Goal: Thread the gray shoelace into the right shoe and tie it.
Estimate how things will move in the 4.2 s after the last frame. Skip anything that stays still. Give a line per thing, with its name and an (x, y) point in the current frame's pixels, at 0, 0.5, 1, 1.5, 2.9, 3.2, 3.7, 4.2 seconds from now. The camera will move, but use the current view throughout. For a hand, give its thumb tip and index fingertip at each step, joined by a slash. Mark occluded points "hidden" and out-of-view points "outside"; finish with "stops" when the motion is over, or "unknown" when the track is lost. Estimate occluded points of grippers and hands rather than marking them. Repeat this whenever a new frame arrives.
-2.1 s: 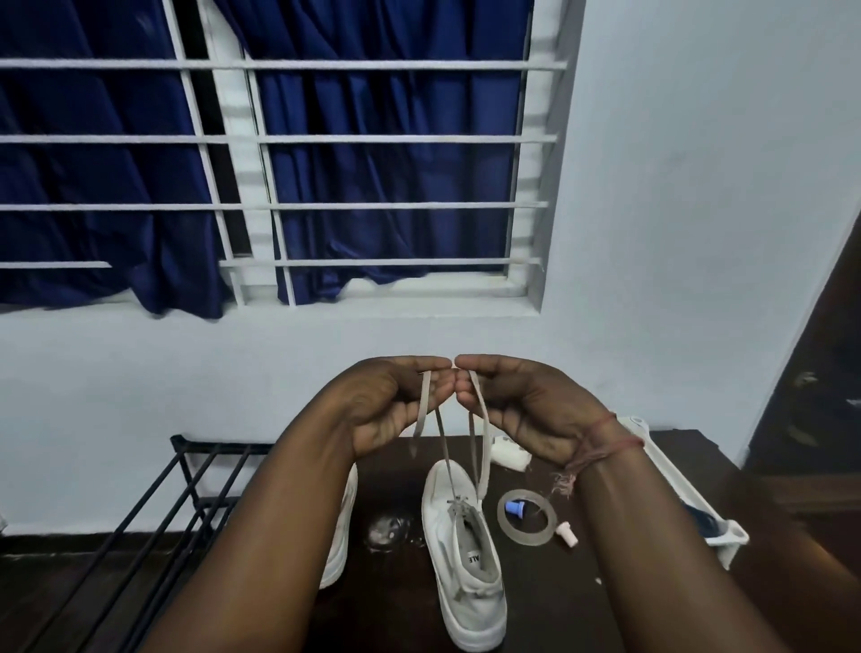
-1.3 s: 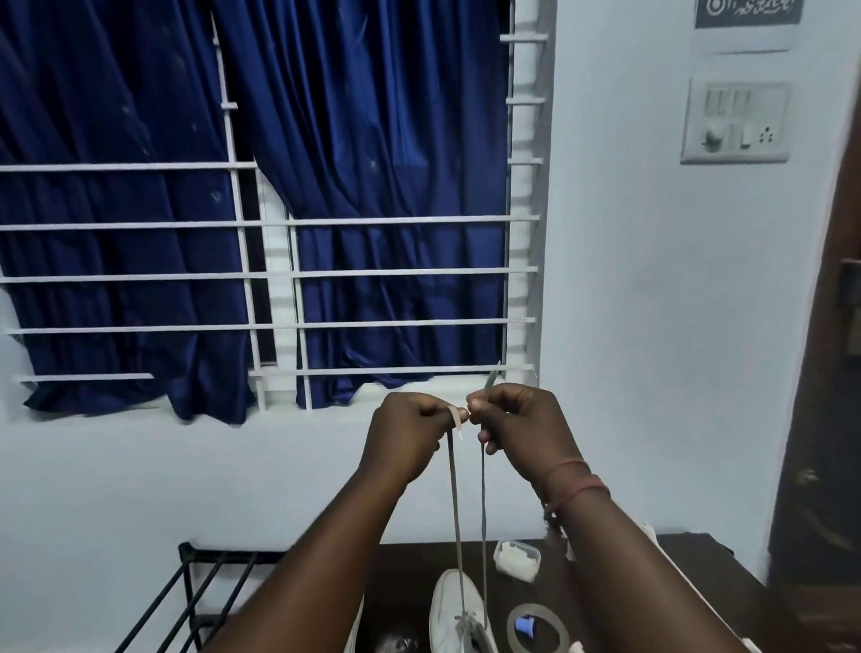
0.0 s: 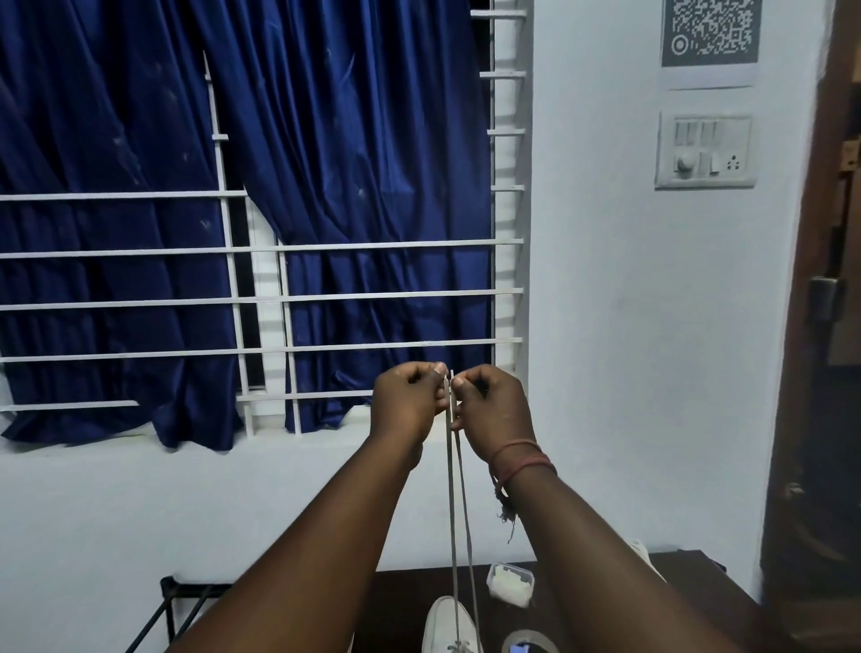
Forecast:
gray shoelace: (460, 505) (459, 505) (461, 505) (450, 529) (444, 641) (447, 646) (455, 633) (462, 642)
left hand: (440, 366)/(447, 375) (442, 384)/(447, 383) (449, 383)/(455, 380) (431, 391)/(442, 399) (446, 595)/(445, 602) (439, 632)/(443, 647) (465, 626)/(477, 623) (443, 609)/(455, 608)
right hand: (462, 381)/(454, 390) (458, 384)/(451, 393) (468, 374)/(459, 380) (462, 411)/(456, 416) (457, 628)/(473, 634) (457, 624)/(456, 628) (442, 642)/(455, 631) (474, 631)/outside

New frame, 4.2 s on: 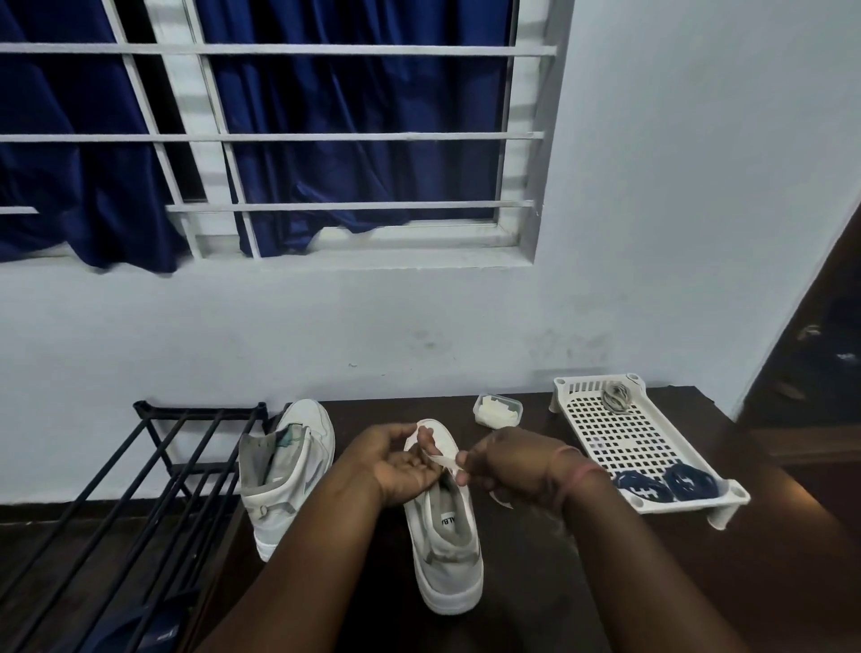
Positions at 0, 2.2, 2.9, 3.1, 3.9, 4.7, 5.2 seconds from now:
white sneaker: (444, 525) (451, 527) (451, 534) (443, 519) (440, 513) (441, 511) (407, 502)
gray shoelace: (445, 464) (448, 467) (462, 449) (457, 465) (439, 470) (318, 440) (318, 440)
left hand: (425, 433)/(438, 433) (445, 461)/(453, 459) (464, 460)/(474, 461) (440, 467)/(445, 469) (441, 505)/(433, 506) (364, 457)/(369, 451) (279, 472)/(287, 459)
right hand: (459, 455)/(458, 483) (469, 449)/(472, 450) (469, 451)/(472, 452) (467, 457)/(467, 457) (456, 494)/(462, 481) (460, 501)/(472, 500) (417, 491)/(422, 499)

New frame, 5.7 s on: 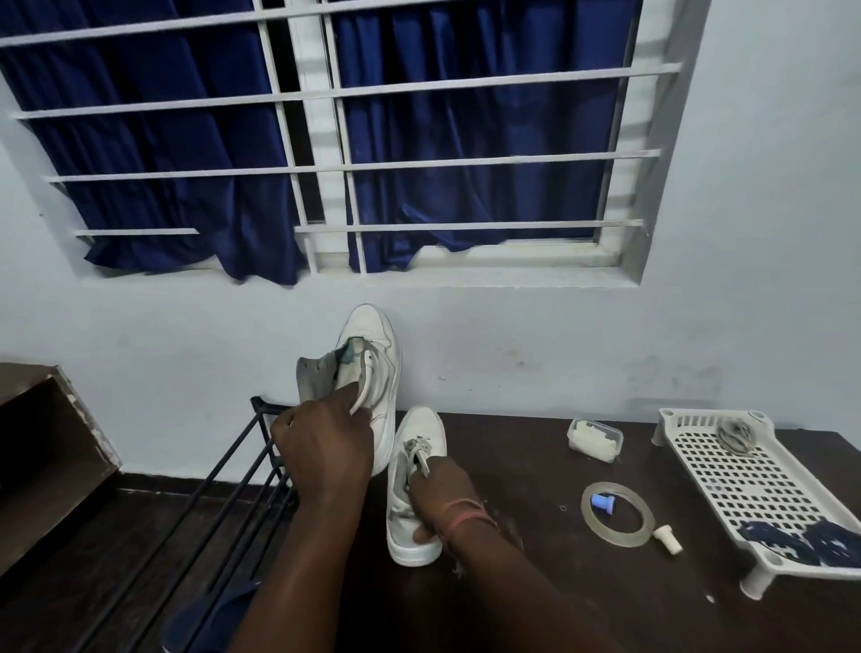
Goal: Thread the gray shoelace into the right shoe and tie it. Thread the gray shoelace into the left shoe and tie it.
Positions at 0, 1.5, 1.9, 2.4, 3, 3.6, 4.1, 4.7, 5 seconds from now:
white sneaker: (414, 487) (410, 469) stops
white sneaker: (358, 384) (558, 531) stops
gray shoelace: (735, 435) (735, 435) (747, 427) (723, 412) (594, 408) (527, 476) (519, 482) (497, 438) (499, 510)
left hand: (362, 419)/(362, 404) (663, 417)/(676, 422) (745, 432)/(739, 430) (735, 410)/(727, 431) (588, 414)/(595, 425) (532, 472)/(525, 481) (508, 483)/(498, 479) (489, 455)/(486, 438) (531, 476)/(532, 443)
right hand: (422, 474)/(421, 483) (680, 415)/(679, 432) (752, 436)/(752, 433) (730, 422)/(730, 433) (597, 411)/(616, 411) (540, 478)/(548, 484) (536, 481)/(556, 490) (557, 419)/(555, 418) (525, 447)/(514, 437)

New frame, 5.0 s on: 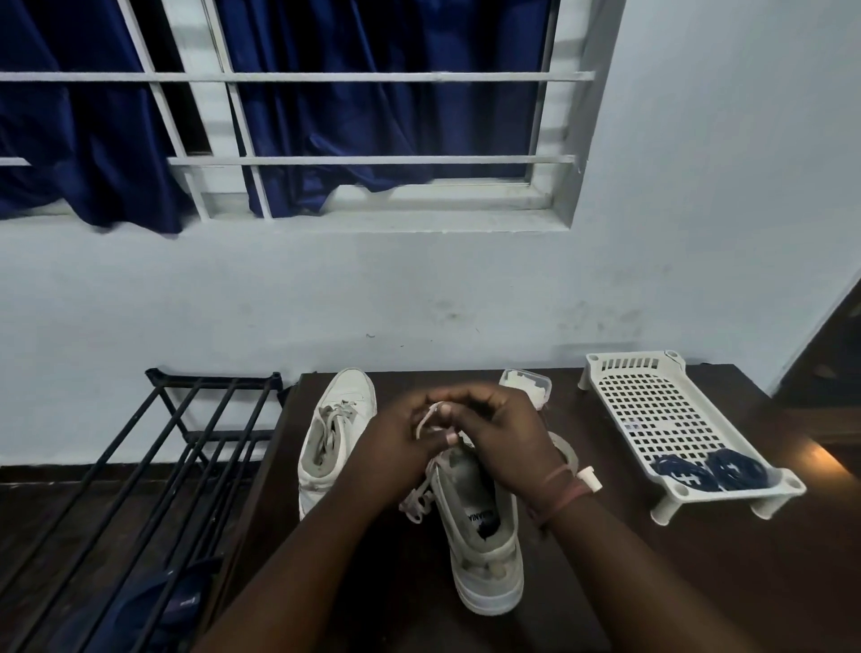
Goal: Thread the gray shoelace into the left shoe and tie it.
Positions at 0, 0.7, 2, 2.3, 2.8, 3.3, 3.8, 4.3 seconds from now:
white sneaker: (476, 518) (476, 518) (476, 518) (476, 518) (476, 518) (476, 524) (482, 531) (489, 532)
gray shoelace: (422, 478) (404, 536) (409, 519) (408, 483) (388, 470) (392, 475) (409, 534) (381, 447)
left hand: (455, 439)/(456, 404) (432, 405)/(438, 412) (459, 431)/(444, 374) (415, 415)/(426, 409) (329, 377)/(328, 365) (377, 376)/(381, 386) (420, 450)/(433, 447) (440, 472)/(438, 482)
right hand: (447, 409)/(435, 400) (440, 442)/(439, 397) (453, 403)/(433, 393) (479, 389)/(470, 377) (466, 402)/(447, 377) (491, 483)/(474, 477) (481, 448)/(462, 447) (478, 449)/(464, 454)

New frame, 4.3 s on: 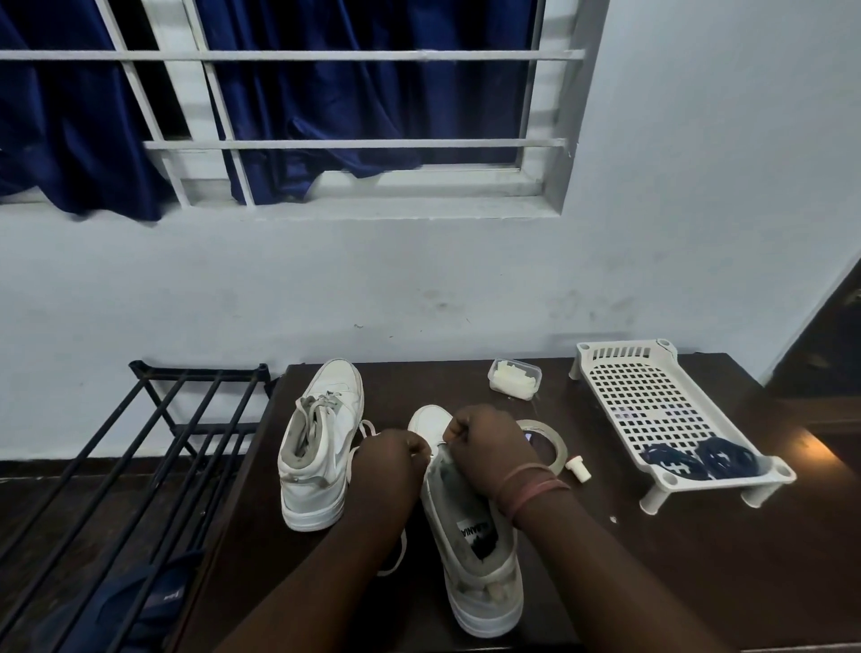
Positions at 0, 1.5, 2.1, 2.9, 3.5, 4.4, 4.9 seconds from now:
gray shoelace: (363, 438) (369, 457) (365, 450) (363, 454) (432, 451) (438, 449) (449, 445)
left hand: (425, 462)/(423, 472) (436, 465)/(430, 465) (453, 452)/(432, 463) (428, 459)/(430, 471) (437, 456)/(438, 454) (435, 460)/(441, 444) (436, 464)/(434, 468)
right hand: (463, 439)/(449, 444) (463, 451)/(467, 446) (448, 459)/(439, 462) (454, 443)/(449, 450) (498, 384)/(506, 387) (461, 440)/(461, 442) (472, 434)/(473, 425)

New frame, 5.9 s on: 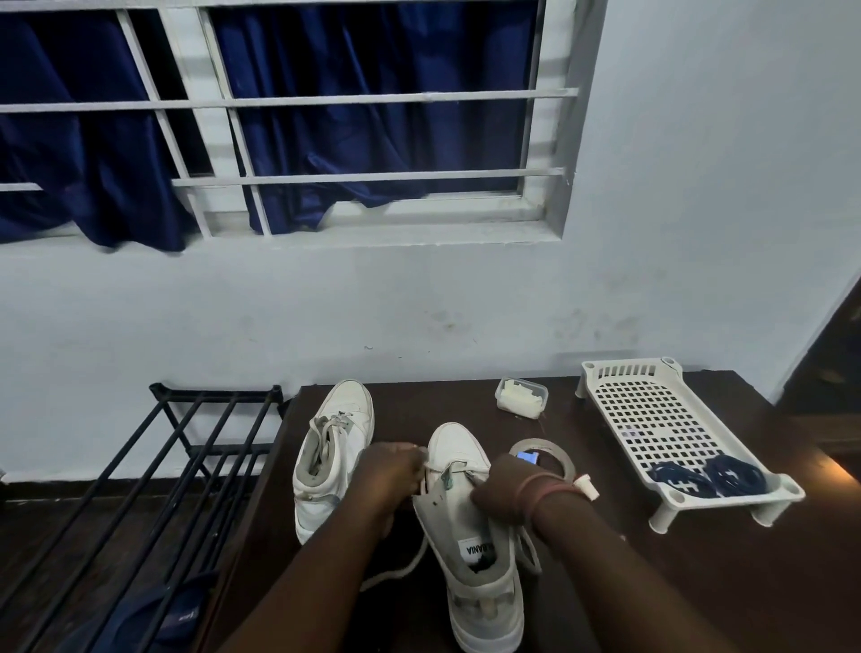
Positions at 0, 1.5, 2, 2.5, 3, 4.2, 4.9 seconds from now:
gray shoelace: (451, 470) (476, 468) (473, 467) (469, 465) (476, 466) (429, 469) (461, 444)
left hand: (430, 453)/(428, 463) (433, 487)/(425, 493) (423, 444)/(428, 481) (395, 441)/(391, 439) (463, 417)/(466, 405) (424, 412)/(437, 401) (480, 437)/(477, 455)
right hand: (481, 487)/(493, 494) (509, 398)/(491, 393) (512, 398)/(495, 393) (515, 388)/(500, 382) (467, 375)/(451, 360) (474, 454)/(485, 457) (494, 469)/(498, 480)

